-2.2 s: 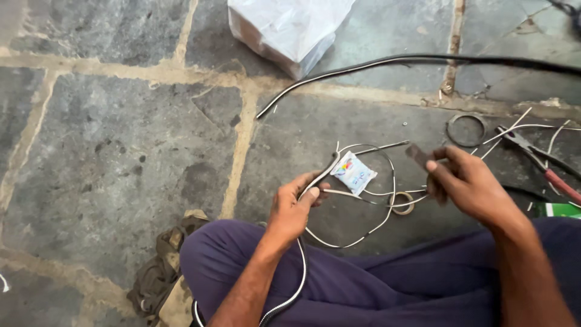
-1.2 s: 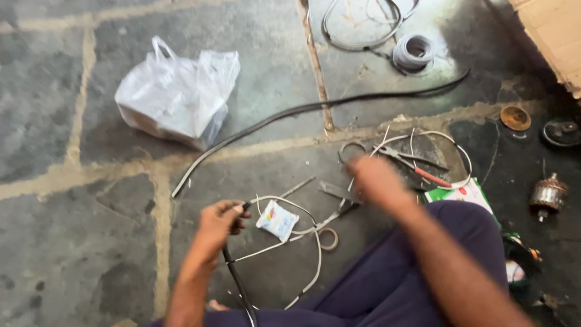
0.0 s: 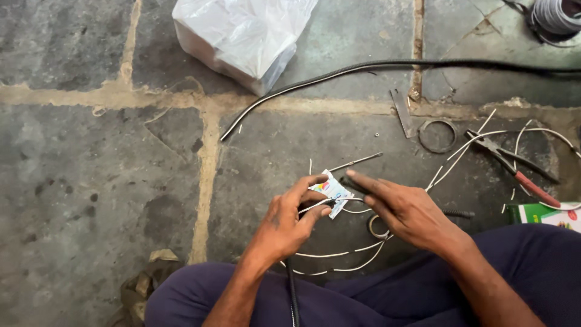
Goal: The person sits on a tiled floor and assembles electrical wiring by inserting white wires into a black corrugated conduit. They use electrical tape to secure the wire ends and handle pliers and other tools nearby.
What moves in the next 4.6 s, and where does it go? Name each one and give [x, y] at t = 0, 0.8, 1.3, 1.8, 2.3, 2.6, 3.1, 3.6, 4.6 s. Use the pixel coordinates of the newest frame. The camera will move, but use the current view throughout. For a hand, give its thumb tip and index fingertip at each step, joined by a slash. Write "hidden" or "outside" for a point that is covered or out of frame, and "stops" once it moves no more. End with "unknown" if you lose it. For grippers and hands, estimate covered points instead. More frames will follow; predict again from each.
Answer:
short black corrugated conduit: [399, 203] [419, 186] [356, 210] [354, 209] [433, 209] [448, 220] hidden hidden hidden
long black corrugated conduit: [293, 292] [294, 294] [294, 293] [295, 293] hidden hidden hidden hidden [316, 274]
taped white wire: [356, 252] [359, 255] [359, 254] [361, 254] [371, 256] [427, 192] [431, 207] [444, 209] [366, 241]
left hand: [324, 209]/[323, 179] [332, 211]/[333, 185] [336, 209]/[337, 196] [339, 211]/[342, 201] [337, 210]/[337, 201] [341, 209]/[345, 201] [349, 212]/[347, 209] [340, 203]/[337, 204] [341, 182]/[352, 193]
right hand: [367, 203]/[351, 175] [361, 215]/[351, 195] [360, 209]/[351, 203] [363, 211]/[354, 200] [360, 217]/[352, 204] [369, 220]/[367, 206] [373, 213]/[371, 212] [376, 215]/[376, 213] [389, 213]/[378, 195]

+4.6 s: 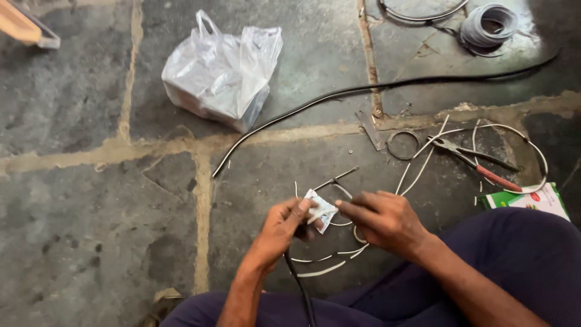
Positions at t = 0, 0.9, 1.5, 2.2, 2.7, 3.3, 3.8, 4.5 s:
short black corrugated conduit: hidden hidden [330, 142] [236, 145] [242, 159] [257, 189] [310, 159] [288, 173]
long black corrugated conduit: [302, 291] [330, 283] [358, 307] [315, 305] outside stops
taped white wire: [350, 253] [380, 245] [374, 203] [397, 174] [396, 177] [328, 242] [348, 237] [343, 229]
left hand: [306, 199]/[321, 207] [353, 185]/[354, 176] [344, 184]/[335, 181] [253, 178]/[254, 178] [267, 186]/[274, 182] [282, 206]/[288, 197] [319, 223]/[314, 206] [328, 229]/[326, 223]
right hand: [355, 219]/[339, 203] [378, 210]/[365, 197] [370, 207]/[367, 196] [500, 154]/[500, 147] [553, 143]/[556, 121] [343, 253]/[337, 240] [359, 244]/[356, 231] [353, 241]/[352, 230]

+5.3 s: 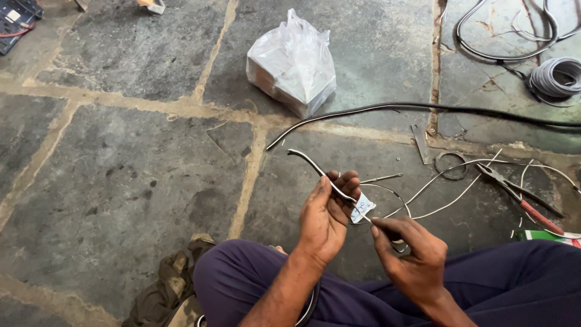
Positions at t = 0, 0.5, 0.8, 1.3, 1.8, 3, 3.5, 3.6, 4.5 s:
short black corrugated conduit: [320, 172] [306, 166] [314, 167] [308, 158] [310, 164] [294, 160] [308, 158] [313, 153] [305, 156]
taped white wire: [367, 219] [361, 207] [374, 212] [369, 218] [366, 213] [369, 215] [363, 211] [381, 227] [359, 216]
left hand: [321, 179]/[335, 176] [335, 182]/[338, 178] [363, 196]/[354, 181] [355, 193]/[331, 161] [354, 193]/[331, 164] [343, 191]/[319, 164] [350, 194]/[327, 164] [354, 192]/[333, 163] [341, 188]/[325, 164]
right hand: [376, 228]/[377, 219] [371, 224]/[368, 211] [378, 217]/[393, 204] [381, 223]/[382, 215] [374, 223]/[376, 214] [368, 225]/[380, 208] [366, 217]/[369, 208] [363, 218]/[370, 205] [364, 221]/[367, 207]

